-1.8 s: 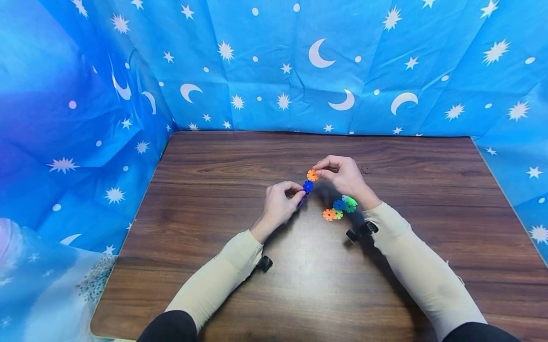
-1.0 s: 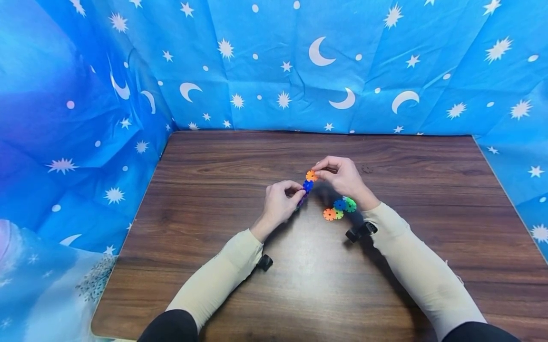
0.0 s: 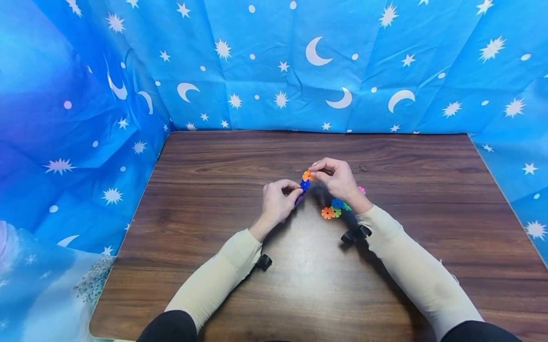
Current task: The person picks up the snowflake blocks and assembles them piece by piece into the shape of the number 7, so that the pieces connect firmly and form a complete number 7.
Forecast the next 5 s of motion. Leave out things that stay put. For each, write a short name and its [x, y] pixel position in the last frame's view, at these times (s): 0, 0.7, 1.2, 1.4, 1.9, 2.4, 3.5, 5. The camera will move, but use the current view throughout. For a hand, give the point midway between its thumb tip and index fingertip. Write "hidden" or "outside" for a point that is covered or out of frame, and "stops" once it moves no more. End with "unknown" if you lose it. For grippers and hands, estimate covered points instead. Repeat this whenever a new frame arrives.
brown snowflake block: hidden hidden hidden hidden hidden hidden [363, 165] [335, 163]
right hand: [315, 171] [315, 172] [317, 172] [318, 172] [326, 165] [346, 157] [366, 165] [337, 160]

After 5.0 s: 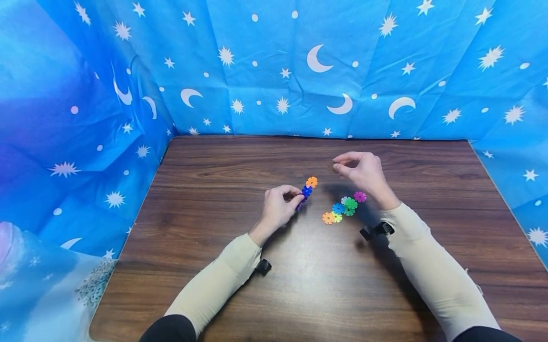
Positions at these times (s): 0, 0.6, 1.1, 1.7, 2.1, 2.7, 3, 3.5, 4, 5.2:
brown snowflake block: [336, 168] [324, 173] [321, 178] [320, 181] [320, 183] [327, 174] [341, 169] [352, 170] [352, 173] [347, 174]
right hand: [338, 165] [325, 169] [323, 171] [321, 174] [320, 176] [328, 169] [343, 163] [356, 162] [357, 167] [354, 169]

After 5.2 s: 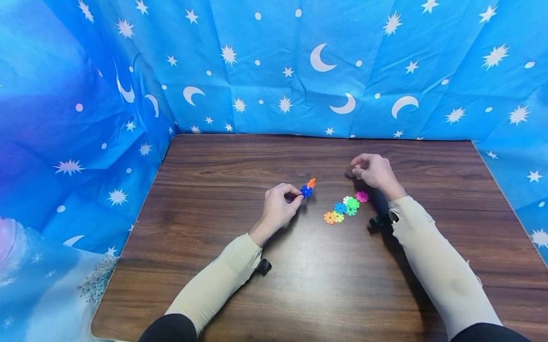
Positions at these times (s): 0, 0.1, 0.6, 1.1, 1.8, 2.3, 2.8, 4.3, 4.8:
brown snowflake block: [349, 173] [347, 172] [339, 164] [332, 164] [323, 167] stops
right hand: [357, 168] [354, 166] [343, 160] [335, 161] [329, 163] [328, 163] [327, 166] [333, 166] [342, 168]

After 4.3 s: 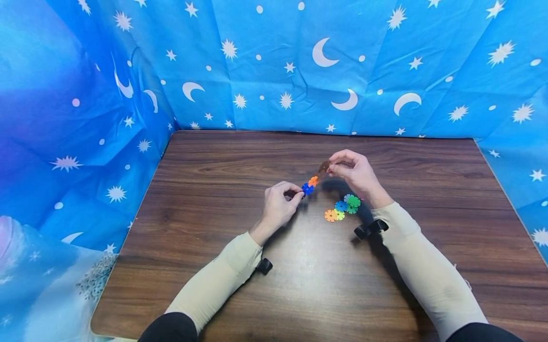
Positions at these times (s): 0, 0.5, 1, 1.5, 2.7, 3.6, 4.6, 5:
chain of blue, purple and green snowflake blocks: [307, 190] [307, 191] [305, 192] [302, 193] [297, 211] [303, 217] [304, 222] [303, 224]
orange snowflake block: [313, 181] [313, 181] [310, 182] [306, 181] [304, 194] [302, 198] [305, 203] [306, 205]
brown snowflake block: [324, 167] [322, 168] [318, 167] [309, 166] [304, 184] stops
pink snowflake block: [363, 195] [363, 195] [363, 195] [363, 195] [363, 195] [362, 194] [333, 174] [327, 173]
right hand: [334, 164] [344, 166] [350, 170] [354, 172] [358, 176] [365, 193] [338, 172] [332, 169]

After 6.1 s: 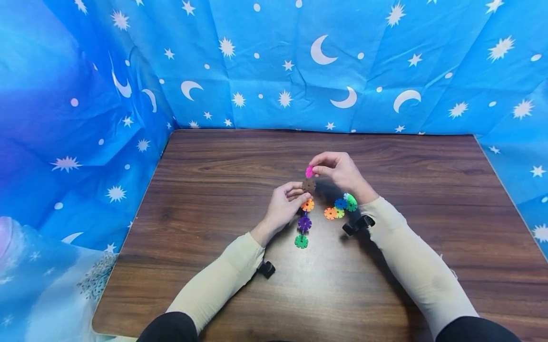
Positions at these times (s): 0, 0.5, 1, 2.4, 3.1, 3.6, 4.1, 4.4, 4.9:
right hand: [315, 166] [314, 169] [313, 172] [316, 175] [335, 176] [350, 185] [355, 194] stops

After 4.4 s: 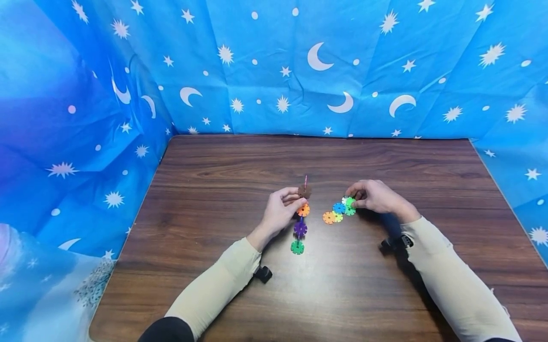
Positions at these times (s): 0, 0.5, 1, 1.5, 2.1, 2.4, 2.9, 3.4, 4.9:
light green snowflake block: [350, 202] [350, 203] [351, 201] [347, 196] [330, 180] [325, 173] [317, 170] [312, 169] [309, 173]
right hand: [352, 200] [353, 201] [354, 200] [350, 193] [335, 178] [331, 170] [323, 166] [317, 165] [315, 170]

